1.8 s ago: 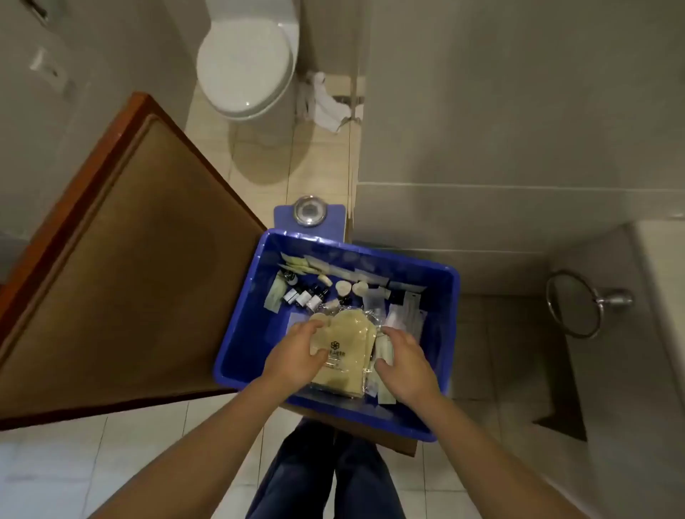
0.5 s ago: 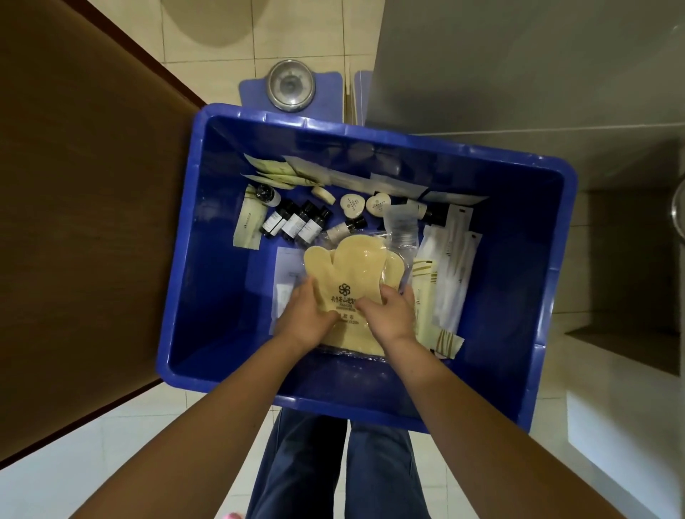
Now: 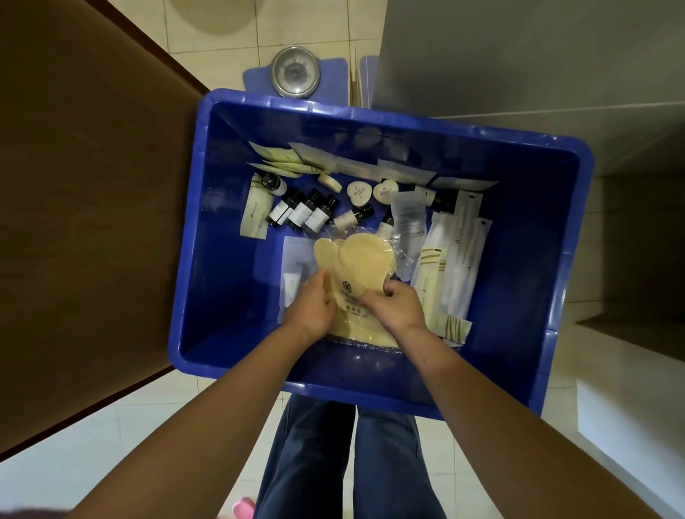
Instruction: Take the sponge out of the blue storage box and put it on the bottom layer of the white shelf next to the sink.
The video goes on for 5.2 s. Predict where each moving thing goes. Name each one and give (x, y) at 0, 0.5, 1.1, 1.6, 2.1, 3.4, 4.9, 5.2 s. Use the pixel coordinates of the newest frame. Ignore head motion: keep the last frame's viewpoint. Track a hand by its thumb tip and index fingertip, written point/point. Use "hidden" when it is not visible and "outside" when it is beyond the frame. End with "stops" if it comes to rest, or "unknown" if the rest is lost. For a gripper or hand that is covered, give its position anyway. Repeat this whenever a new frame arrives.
yellow sponge mitt in clear wrapper: (358, 289) (375, 280) (546, 317) outside hidden hidden outside outside
left hand: (329, 299)/(330, 274) (343, 294)/(340, 272) (469, 267)/(464, 285) outside unknown
right hand: (357, 295)/(364, 299) (398, 291)/(401, 287) (599, 346)/(593, 334) outside unknown

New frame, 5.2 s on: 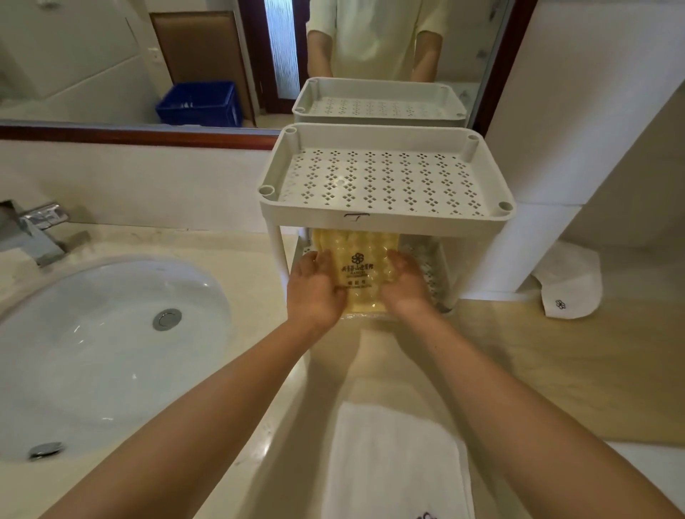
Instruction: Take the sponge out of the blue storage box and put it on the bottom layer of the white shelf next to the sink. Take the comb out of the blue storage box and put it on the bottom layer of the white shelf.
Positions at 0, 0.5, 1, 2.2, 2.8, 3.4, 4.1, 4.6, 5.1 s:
yellow sponge mitt in clear wrapper: (358, 270) (349, 265) (343, 264) (343, 274) (343, 274) hidden hidden hidden hidden
left hand: (340, 287)/(325, 249) (332, 292)/(317, 250) (339, 289)/(331, 267) (252, 415)/(245, 367) outside unknown
right hand: (386, 288)/(389, 246) (370, 285)/(373, 252) (365, 289)/(357, 264) (310, 402)/(303, 355) outside unknown

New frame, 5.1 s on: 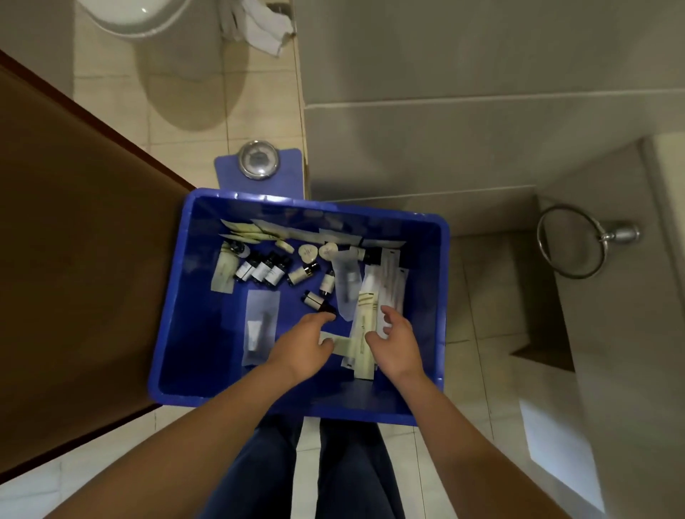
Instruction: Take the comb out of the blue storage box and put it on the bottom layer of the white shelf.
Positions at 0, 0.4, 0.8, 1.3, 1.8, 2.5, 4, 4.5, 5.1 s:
cream comb packet with gold stripes: (365, 334) (365, 334) (365, 332) (364, 334) (335, 323) (306, 330) (315, 295) (378, 291) (474, 406)
cream comb packet with gold stripes: (339, 345) (339, 345) (339, 345) (339, 345) (339, 345) (343, 349) (374, 324) (426, 339) (515, 438)
left hand: (330, 336)/(332, 309) (335, 338)/(337, 314) (334, 340)/(343, 319) (334, 335)/(343, 318) (328, 303)/(339, 305) (303, 320)/(312, 317) (309, 286)/(326, 280) (394, 259)/(401, 265) (512, 379)/(515, 399)
right hand: (370, 332)/(382, 305) (365, 329)/(376, 305) (357, 328)/(378, 307) (363, 327)/(371, 322) (340, 319)/(334, 309) (352, 346)/(348, 331) (370, 324)/(368, 304) (435, 355)/(419, 328) (576, 418)/(605, 388)

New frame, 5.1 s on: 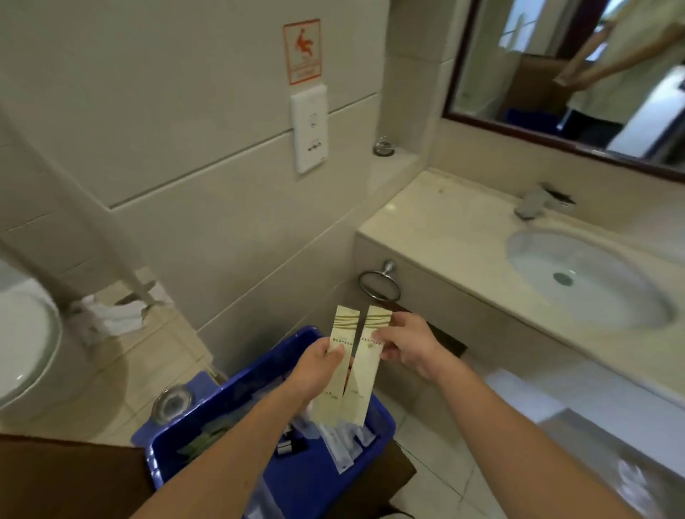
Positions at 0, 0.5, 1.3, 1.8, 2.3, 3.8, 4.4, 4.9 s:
cream comb packet with gold stripes: (335, 364) (450, 403) outside outside outside outside outside outside
cream comb packet with gold stripes: (365, 364) (479, 416) outside outside outside outside outside outside
left hand: (342, 345)/(351, 351) (478, 403)/(468, 380) outside outside outside outside outside outside
right hand: (372, 338)/(374, 322) (489, 382)/(491, 379) outside outside outside outside outside outside

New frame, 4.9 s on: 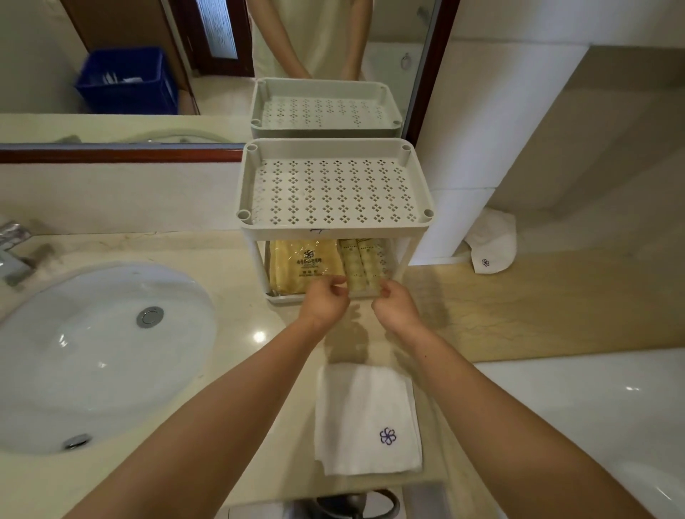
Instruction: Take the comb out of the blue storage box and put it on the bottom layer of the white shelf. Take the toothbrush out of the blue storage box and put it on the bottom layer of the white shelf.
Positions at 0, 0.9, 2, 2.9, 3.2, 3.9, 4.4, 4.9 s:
left hand: (342, 291)/(343, 280) (220, 393)/(213, 372) outside unknown
right hand: (379, 305)/(381, 278) (262, 380)/(261, 353) outside unknown

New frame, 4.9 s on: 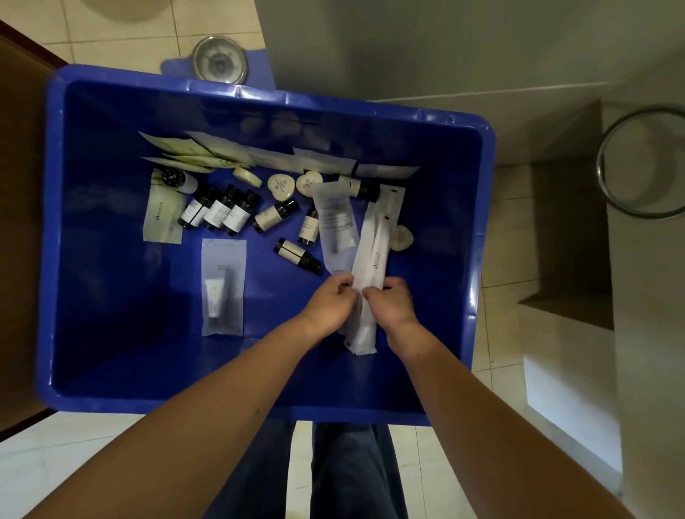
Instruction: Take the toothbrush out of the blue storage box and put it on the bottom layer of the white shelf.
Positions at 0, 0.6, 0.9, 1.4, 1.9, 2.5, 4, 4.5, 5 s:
long white toothbrush packet: (362, 276) (344, 279) (335, 275) (354, 260) (604, 269) outside outside outside outside
long white toothbrush packet: (374, 278) (374, 284) (385, 280) (452, 288) (671, 426) outside outside outside outside
left hand: (352, 290)/(360, 280) (344, 286)/(353, 283) (336, 281)/(344, 275) (354, 281)/(363, 267) (676, 357)/(640, 321) unknown
right hand: (367, 294)/(370, 284) (376, 287)/(370, 275) (377, 270)/(373, 282) (444, 277)/(413, 278) outside unknown

